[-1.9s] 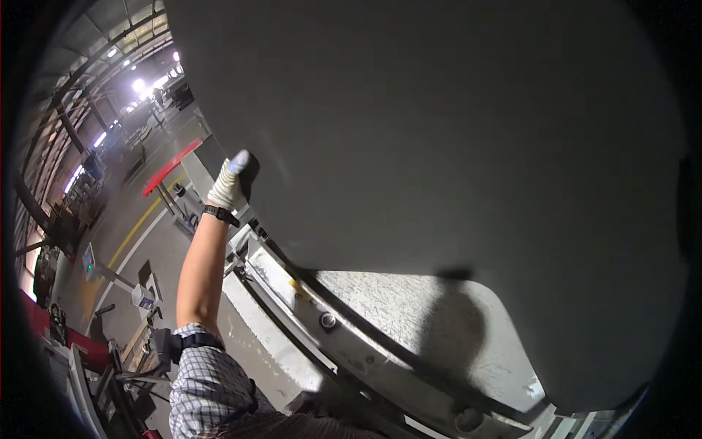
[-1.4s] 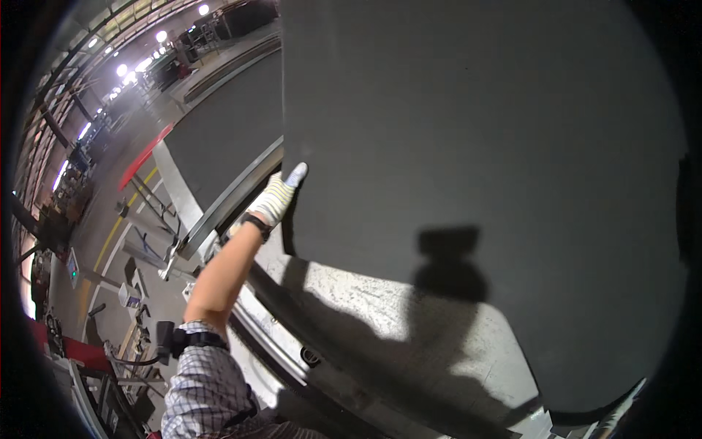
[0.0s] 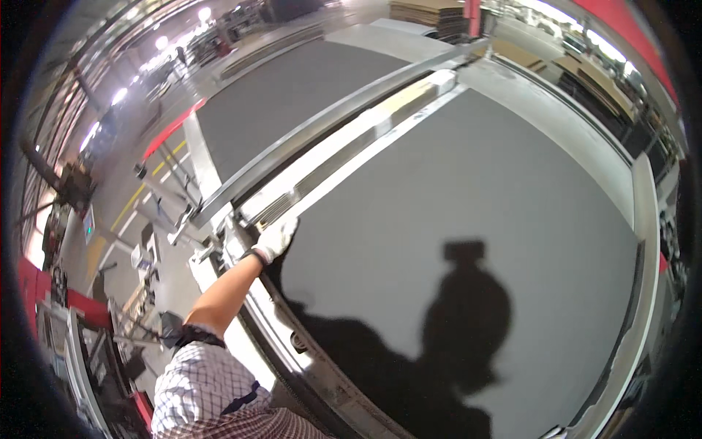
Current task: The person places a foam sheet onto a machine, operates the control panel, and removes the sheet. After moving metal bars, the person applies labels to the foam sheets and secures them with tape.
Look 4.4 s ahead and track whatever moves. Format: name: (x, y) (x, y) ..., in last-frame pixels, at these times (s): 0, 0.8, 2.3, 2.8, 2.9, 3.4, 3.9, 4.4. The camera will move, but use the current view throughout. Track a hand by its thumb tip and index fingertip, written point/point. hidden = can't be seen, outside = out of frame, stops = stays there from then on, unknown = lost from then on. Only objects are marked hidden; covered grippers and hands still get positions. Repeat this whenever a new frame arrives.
dark grey foam sheet: (466, 241) (444, 239) (458, 154) stops
taped cardboard strip bundle: (351, 137) (341, 151) hidden hidden hidden hidden hidden hidden
red bench with metal legs: (170, 130) (170, 130) (170, 130) (170, 130) (170, 130) (196, 128) (187, 120) (180, 115)
roll of tape: hidden hidden (214, 101) (214, 101) (214, 101) (223, 87) (233, 91) (233, 91)
left hand: (292, 225)/(291, 223) (292, 224)/(279, 199) (154, 201)/(155, 199) (166, 151)/(170, 146) (176, 138)/(179, 132) (198, 118)/(200, 125) (186, 109)/(187, 116) (210, 80)/(213, 76)
right hand: (559, 423)/(560, 427) (419, 407)/(431, 401) (240, 282)/(252, 289) (186, 135)/(190, 130) (196, 117)/(201, 109) (218, 95)/(222, 92) (229, 86)/(233, 82) (235, 86)/(243, 82)

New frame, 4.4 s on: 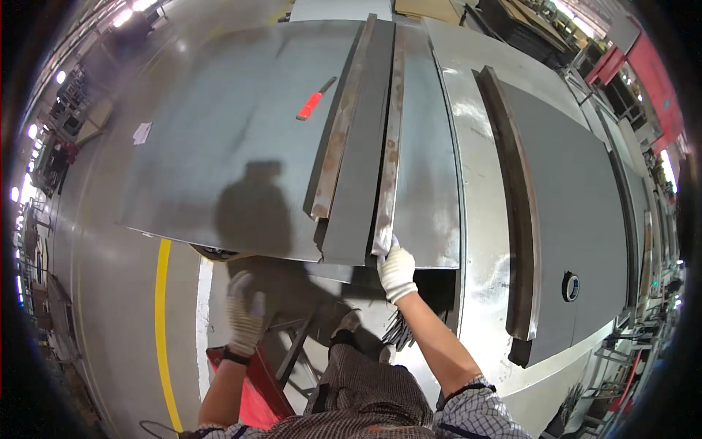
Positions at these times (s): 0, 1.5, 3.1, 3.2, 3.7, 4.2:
dark grey foam sheet: (576, 209) (576, 209) (576, 209) (576, 209) (576, 209) (550, 214)
long metal angle bar: (392, 143) (479, 386) (610, 226) (609, 221) (617, 230) (621, 202)
left hand: (260, 298)/(249, 281) (489, 324)/(486, 315) (513, 365)/(496, 371) (512, 368)/(496, 374) (477, 389)/(461, 387) (456, 402)/(443, 387)
right hand: (376, 255)/(393, 235) outside (621, 251)/(617, 250) (620, 253)/(615, 252) (631, 236)/(629, 232) (618, 250)/(616, 247)

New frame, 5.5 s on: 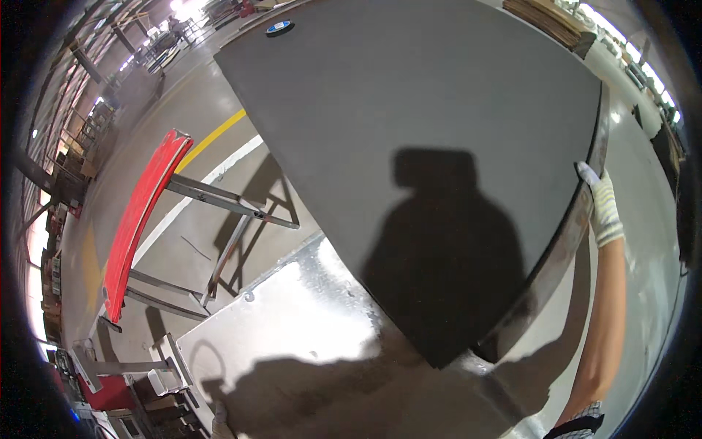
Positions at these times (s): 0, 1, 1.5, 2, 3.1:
dark grey foam sheet: (422, 132) (371, 77) (374, 48) stops
long metal angle bar: (576, 225) (482, 114) (477, 90) (524, 377) (504, 432)
left hand: (226, 402)/(244, 403) (226, 405)/(248, 404) (229, 406)/(247, 401) (252, 386)/(244, 377) (275, 405)/(220, 379)
right hand: (580, 163)/(583, 157) (418, 136)/(473, 133) (379, 189)/(443, 156) outside outside

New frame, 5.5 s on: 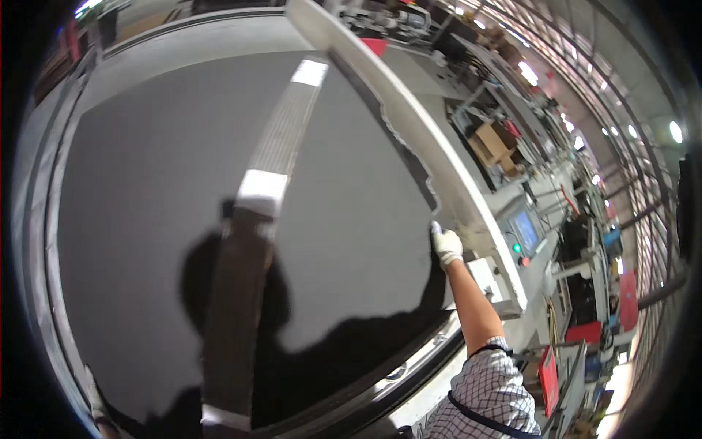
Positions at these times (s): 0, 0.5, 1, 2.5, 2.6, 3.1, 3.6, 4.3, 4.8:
dark grey foam sheet: (230, 225) (181, 225) (182, 210) stops
taped cardboard strip bundle: (254, 219) (254, 219) (250, 226) (367, 170) stops
left hand: (80, 365)/(90, 367) (80, 380)/(79, 377) (231, 390)/(246, 347) (344, 368)/(337, 332) (342, 367)/(341, 331) (352, 370)/(350, 333) (374, 360)/(366, 325) (386, 350)/(369, 319) (378, 338)/(366, 327)
right hand: (435, 223)/(442, 237) (411, 243)/(419, 250) (249, 422)/(244, 388) (519, 250)/(527, 238) (517, 252)/(524, 240) (520, 248)/(524, 238) (521, 244)/(522, 240) unknown

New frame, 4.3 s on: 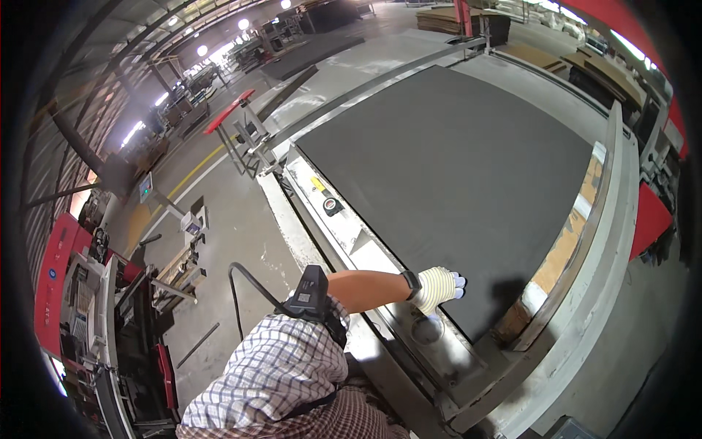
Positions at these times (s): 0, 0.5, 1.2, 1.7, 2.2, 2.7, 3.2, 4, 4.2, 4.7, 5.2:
long metal angle bar: (285, 92) (285, 92) (285, 92) (280, 105) (302, 126) (320, 104) (334, 102) (317, 136) (319, 122) stops
left hand: (435, 315)/(459, 292) (443, 311)/(451, 298) (260, 208)/(255, 195) (256, 135)/(250, 131) (291, 114)/(290, 111) (328, 105)/(332, 97) (333, 122)/(343, 111) (317, 140)/(328, 143) (298, 151)/(312, 151) (220, 196)/(227, 204) (267, 223)/(272, 227)

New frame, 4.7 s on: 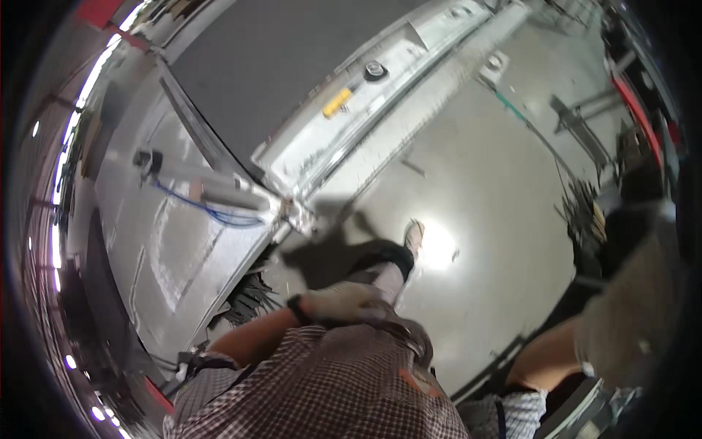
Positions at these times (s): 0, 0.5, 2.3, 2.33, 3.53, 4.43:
left hand: (375, 318)/(383, 302) (444, 81)/(445, 76) (267, 99)/(243, 91) (285, 71)/(263, 59) (412, 11)/(398, 5) (472, 213)/(453, 225)

